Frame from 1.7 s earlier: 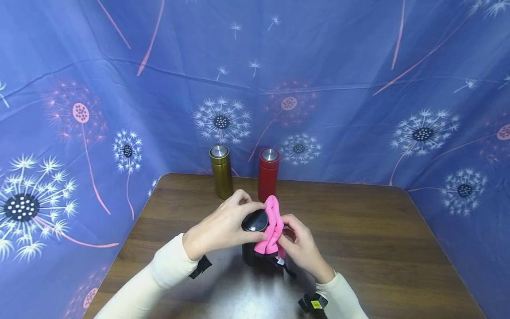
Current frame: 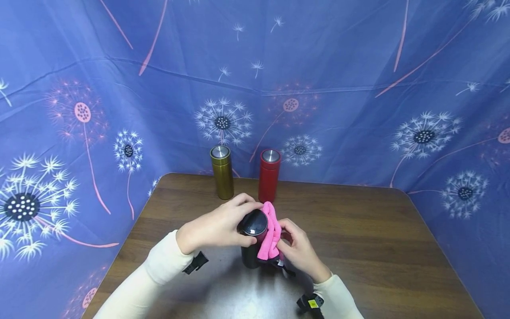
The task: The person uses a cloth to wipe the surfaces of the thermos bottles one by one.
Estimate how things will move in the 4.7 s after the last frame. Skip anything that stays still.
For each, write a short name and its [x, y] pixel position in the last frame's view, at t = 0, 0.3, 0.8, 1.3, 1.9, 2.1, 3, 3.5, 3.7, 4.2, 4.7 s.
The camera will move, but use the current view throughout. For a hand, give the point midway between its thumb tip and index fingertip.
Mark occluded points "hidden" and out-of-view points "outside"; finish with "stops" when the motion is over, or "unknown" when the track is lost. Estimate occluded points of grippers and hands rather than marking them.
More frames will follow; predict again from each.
black thermos bottle: [253, 241] [253, 241] [252, 241] [250, 241] [244, 242] [244, 248] [244, 250] [243, 249] [243, 251] [246, 250] [248, 249]
pink cloth with black trim: [270, 236] [269, 243] [269, 244] [271, 229] [255, 222] [250, 221] [240, 223] [246, 221] [245, 221] [237, 222] [245, 220]
left hand: [264, 225] [264, 225] [262, 228] [259, 232] [258, 232] stops
right hand: [276, 236] [275, 244] [274, 244] [278, 231] [268, 224] [262, 226] [253, 215] [261, 224] [258, 227] [248, 223] [256, 213]

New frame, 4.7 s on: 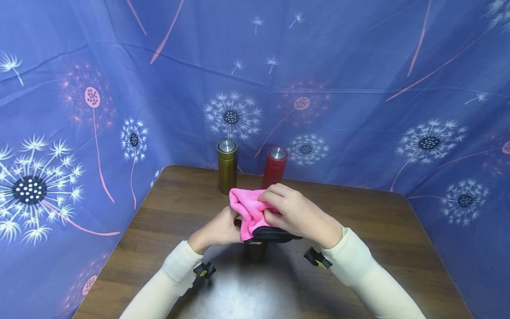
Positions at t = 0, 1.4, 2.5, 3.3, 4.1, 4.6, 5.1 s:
black thermos bottle: [255, 245] [246, 216] [234, 197] [234, 192] [234, 194] stops
pink cloth with black trim: [255, 215] [303, 209] [310, 210] [287, 216] [283, 223] [288, 215] [289, 214]
left hand: [263, 227] [232, 201] [203, 187] [204, 185] [203, 187] stops
right hand: [266, 209] [319, 208] [326, 210] [295, 219] [295, 224] [298, 214] [298, 217]

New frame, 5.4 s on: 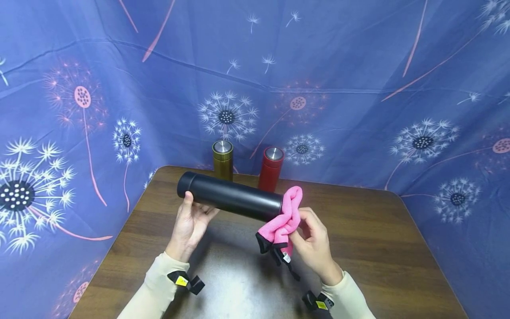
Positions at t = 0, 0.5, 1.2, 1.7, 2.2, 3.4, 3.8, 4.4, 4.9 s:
black thermos bottle: [230, 197] [233, 201] [238, 202] [246, 198] [277, 197] [319, 180] [316, 183] [316, 183] [319, 186]
pink cloth with black trim: [284, 223] [288, 221] [294, 228] [311, 236] [333, 248] [337, 255] [334, 255] [334, 256] [341, 256]
left hand: [197, 190] [201, 194] [204, 193] [214, 189] [260, 183] [333, 164] [330, 168] [329, 169] [309, 193]
right hand: [292, 225] [297, 222] [304, 231] [323, 239] [347, 252] [352, 260] [349, 261] [348, 262] [355, 263]

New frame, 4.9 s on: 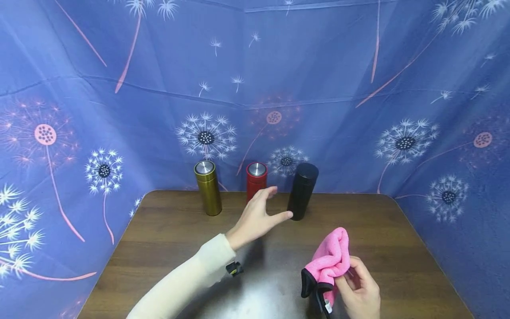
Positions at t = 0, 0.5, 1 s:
pink cloth with black trim: [328, 264] [321, 263] [321, 253]
left hand: [290, 200] [243, 238] [219, 246]
right hand: [343, 270] [335, 268] [338, 257]

